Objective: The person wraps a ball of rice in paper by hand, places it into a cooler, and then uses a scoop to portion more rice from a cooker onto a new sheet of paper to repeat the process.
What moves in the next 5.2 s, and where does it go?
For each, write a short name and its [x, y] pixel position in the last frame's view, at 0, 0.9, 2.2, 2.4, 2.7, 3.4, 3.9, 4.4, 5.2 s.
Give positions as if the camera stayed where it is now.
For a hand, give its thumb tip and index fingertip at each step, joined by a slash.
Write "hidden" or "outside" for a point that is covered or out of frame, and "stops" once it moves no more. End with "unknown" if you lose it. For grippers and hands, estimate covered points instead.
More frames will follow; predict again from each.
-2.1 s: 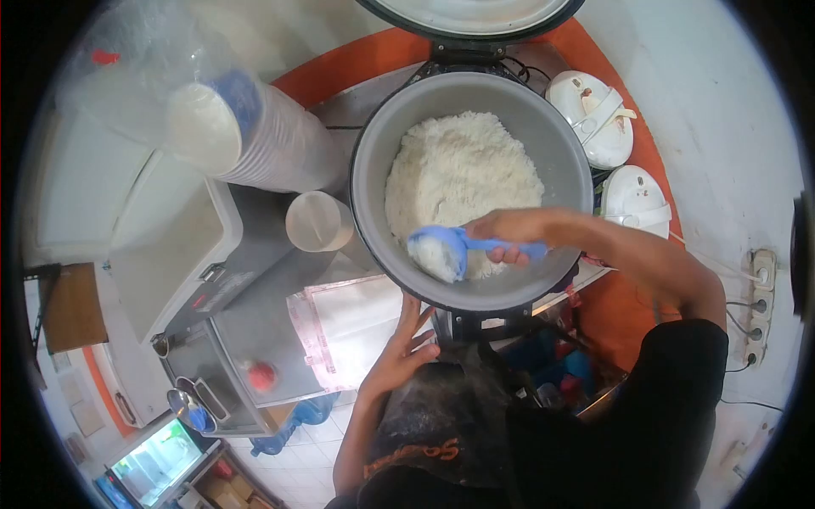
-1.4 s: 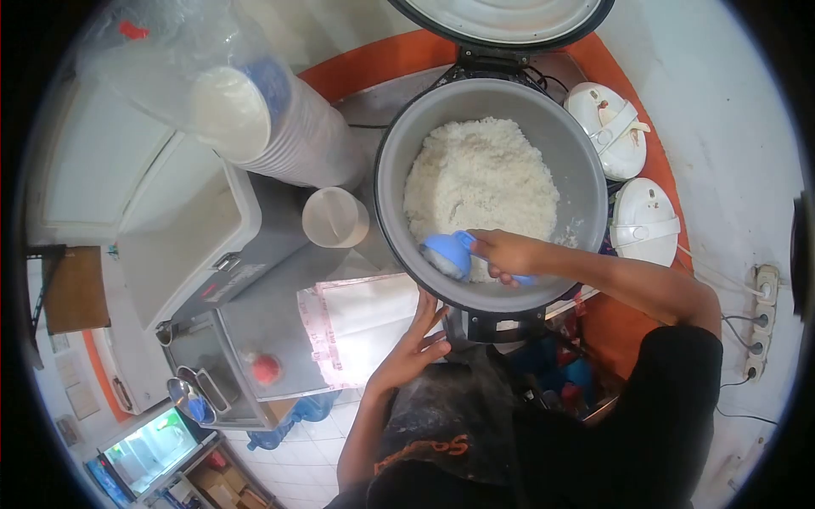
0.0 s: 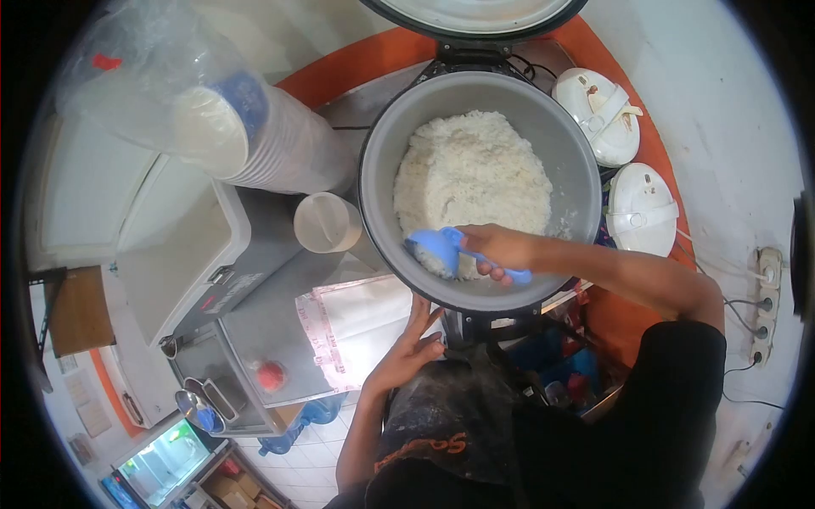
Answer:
blue plastic rice scoop: [448, 248] [407, 362] [423, 388] [428, 395] [515, 346] [454, 136] [453, 151] [458, 188] [458, 259]
left hand: [444, 343]/[427, 288] [362, 370]/[343, 347] [356, 362]/[358, 358] [368, 386]/[366, 371] [365, 371]/[363, 361] [421, 331]/[407, 313] [411, 310]/[401, 292] [409, 318]/[405, 301] [477, 342]/[428, 291]
right hand: [464, 239]/[451, 240] [429, 364]/[419, 379] [435, 394]/[437, 414] [442, 402]/[443, 425] [535, 357]/[520, 386] [474, 137]/[466, 106] [479, 151]/[469, 121] [475, 175]/[467, 151] [477, 246]/[464, 237]

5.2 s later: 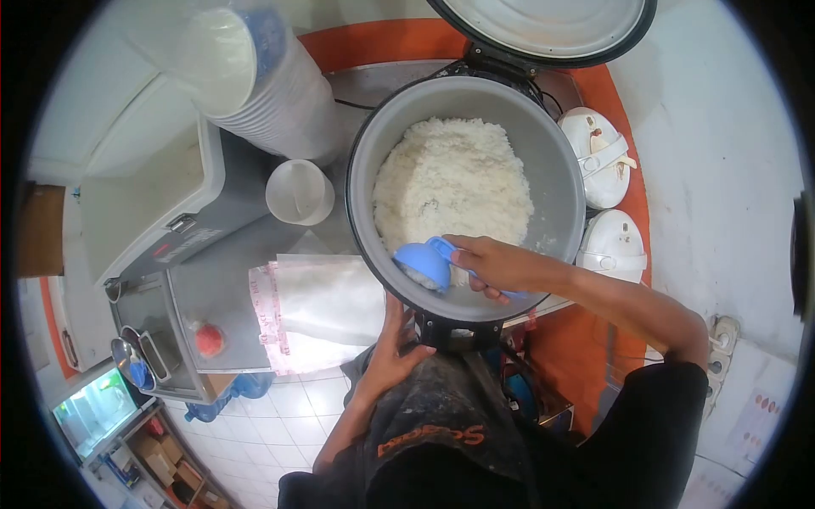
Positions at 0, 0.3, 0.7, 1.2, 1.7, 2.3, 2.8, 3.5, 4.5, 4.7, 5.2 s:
blue plastic rice scoop: [433, 261] [423, 245] [462, 237] [387, 373] [326, 322] [322, 320] [324, 317] [465, 318] [472, 318] stops
ball of white rice: [420, 272] [408, 257] [441, 227] [381, 353] hidden hidden hidden [329, 311] stops
left hand: [432, 348]/[392, 287] [426, 345]/[390, 282] [387, 331]/[380, 300] [325, 354]/[325, 345] [315, 343]/[301, 311] [316, 345]/[301, 313] [315, 346]/[303, 315] [302, 350]/[300, 338] [311, 359]/[304, 347] [322, 349]/[318, 333] [310, 347]/[310, 344]
right hand: [456, 253]/[442, 241] [446, 235]/[434, 230] [492, 229]/[480, 247] [411, 378]/[383, 393] [341, 337]/[332, 317] [336, 331]/[338, 307] [335, 337]/[329, 313] [463, 313]/[487, 304] [348, 344]/[344, 341] [343, 345]/[338, 341] [367, 346]/[367, 342]

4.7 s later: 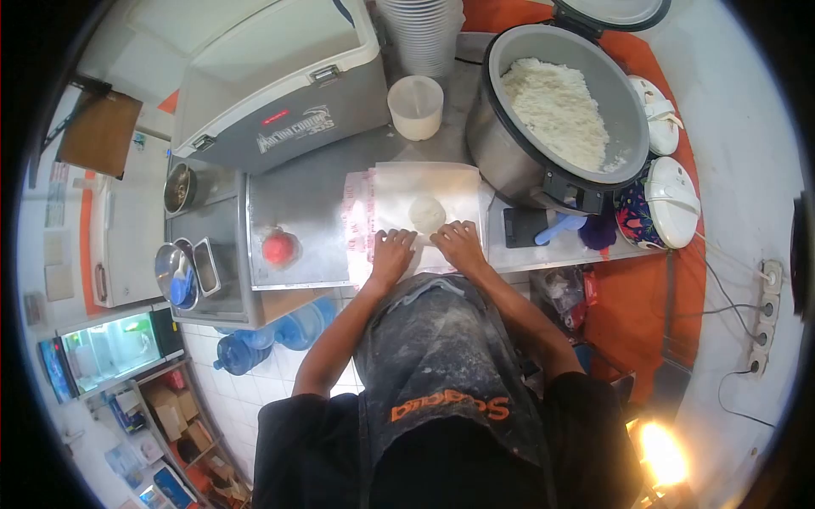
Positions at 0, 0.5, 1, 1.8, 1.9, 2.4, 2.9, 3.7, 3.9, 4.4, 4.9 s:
left hand: [415, 250]/[415, 231] [401, 249]/[401, 246] [382, 230]/[376, 228] [450, 271]/[432, 235] unknown
right hand: [441, 241]/[436, 236] [464, 247]/[463, 244] [466, 220]/[470, 222] [449, 168]/[447, 151] [450, 169]/[446, 158] [462, 221]/[461, 220] [432, 233]/[439, 226] [437, 220]/[441, 215] [444, 216]/[446, 208] [444, 216]/[443, 215] [457, 230]/[451, 216]

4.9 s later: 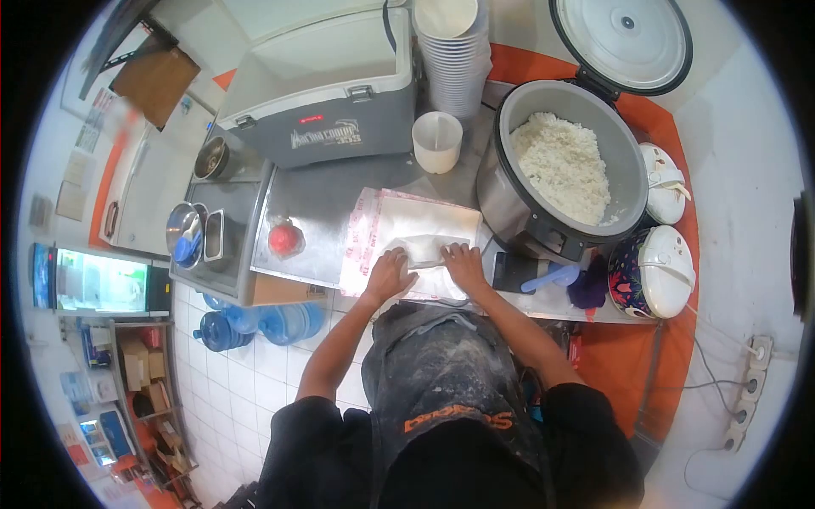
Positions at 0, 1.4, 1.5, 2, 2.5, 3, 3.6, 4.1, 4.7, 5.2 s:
white wrapping paper sheet: [424, 252] [429, 234] [430, 234] [387, 204] [306, 176] [253, 83] [316, 109] [358, 119] hidden hidden
ball of white rice: [424, 252] [432, 230] [434, 231] [394, 205] [321, 180] [269, 86] [322, 112] [362, 122] hidden hidden
left hand: [407, 262]/[405, 257] [408, 261]/[405, 258] [406, 258]/[403, 254] [355, 227]/[358, 218] [288, 180]/[289, 162] [254, 94]/[255, 82] [313, 110]/[319, 108] [351, 121]/[353, 116] [186, 195]/[186, 194] [183, 261]/[181, 266]
right hand: [447, 260]/[445, 246] [444, 227]/[429, 222] [441, 216]/[424, 214] [412, 172]/[403, 168] [317, 142]/[308, 150] [245, 65]/[268, 57] [338, 147]/[349, 146] [411, 244]/[418, 238] [348, 189]/[349, 188] [230, 244]/[237, 239]

